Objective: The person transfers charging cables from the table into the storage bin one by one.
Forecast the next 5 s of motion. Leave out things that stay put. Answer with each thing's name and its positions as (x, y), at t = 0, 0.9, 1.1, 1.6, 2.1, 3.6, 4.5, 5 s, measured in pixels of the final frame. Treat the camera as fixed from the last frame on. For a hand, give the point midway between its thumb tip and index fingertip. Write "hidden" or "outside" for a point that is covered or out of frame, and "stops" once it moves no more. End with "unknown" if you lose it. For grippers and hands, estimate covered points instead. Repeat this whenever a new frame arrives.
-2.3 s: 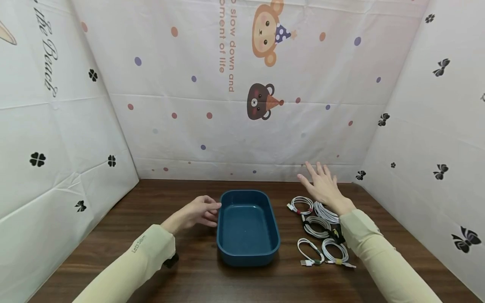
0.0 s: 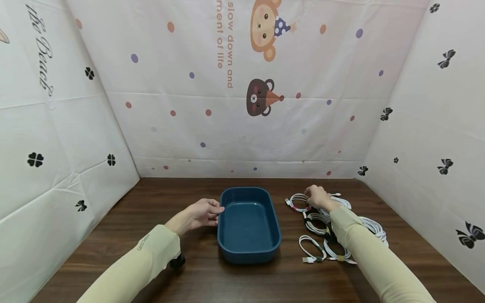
white coiled cable with red ties: (300, 202) (302, 201) (302, 201) (304, 201) (301, 200) (293, 192) (285, 190) (282, 189)
right hand: (310, 200) (311, 197) (311, 197) (312, 197) (311, 196) (303, 188) (296, 186) (292, 186)

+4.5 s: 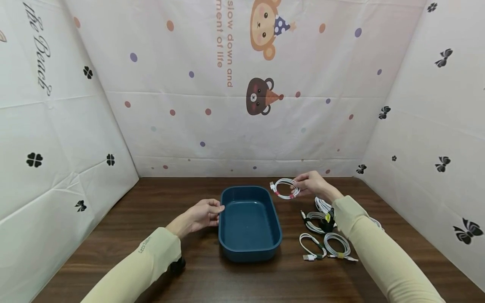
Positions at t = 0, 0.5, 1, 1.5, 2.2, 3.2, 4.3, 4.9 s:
white coiled cable with red ties: (286, 189) (282, 188) (277, 187) (273, 187) (267, 187) (259, 188) (251, 191) (247, 192)
right hand: (295, 185) (291, 184) (287, 183) (282, 182) (276, 182) (268, 182) (258, 184) (254, 186)

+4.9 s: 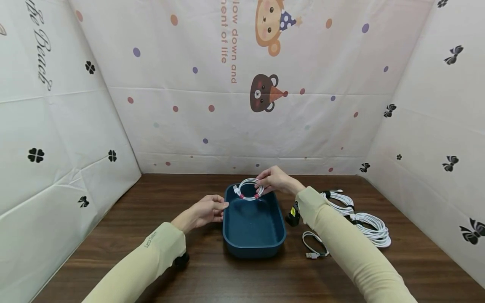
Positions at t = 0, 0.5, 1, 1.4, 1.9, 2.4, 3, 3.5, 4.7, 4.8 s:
white coiled cable with red ties: (250, 189) (247, 190) (244, 191) (243, 192) (242, 193) (243, 194) (244, 195) (244, 197) (244, 201) (244, 202)
right hand: (257, 184) (254, 185) (251, 185) (250, 187) (248, 188) (250, 188) stops

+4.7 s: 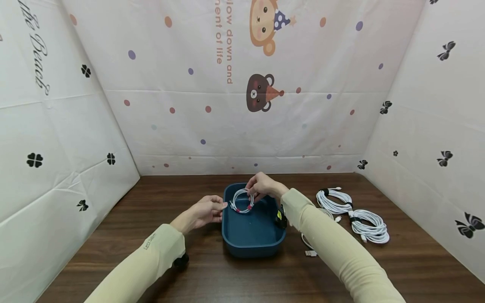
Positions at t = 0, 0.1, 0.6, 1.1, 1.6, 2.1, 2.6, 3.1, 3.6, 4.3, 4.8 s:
right hand: (248, 193) (248, 192) (253, 183) (270, 179) (284, 191) (296, 208) (304, 225) (306, 233) (310, 235) (310, 232) (313, 230)

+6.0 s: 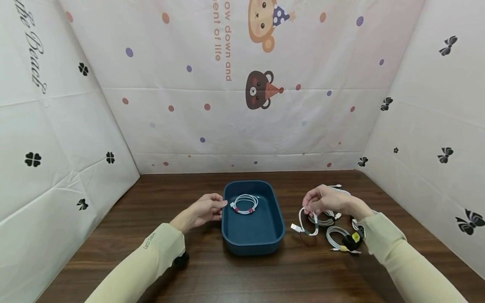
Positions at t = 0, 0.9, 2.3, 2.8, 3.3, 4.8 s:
short white looped cable with dark green tie: (308, 221) (298, 207) (272, 197) (265, 197) (261, 198) (259, 201)
right hand: (309, 211) (299, 197) (274, 187) (267, 186) (263, 187) (259, 190)

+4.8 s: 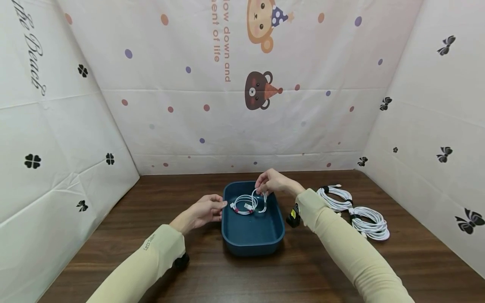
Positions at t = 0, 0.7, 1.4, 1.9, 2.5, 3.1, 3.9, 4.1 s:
right hand: (259, 190) (258, 186) (280, 178) (305, 182) (320, 198) (322, 208) (320, 212) (320, 212)

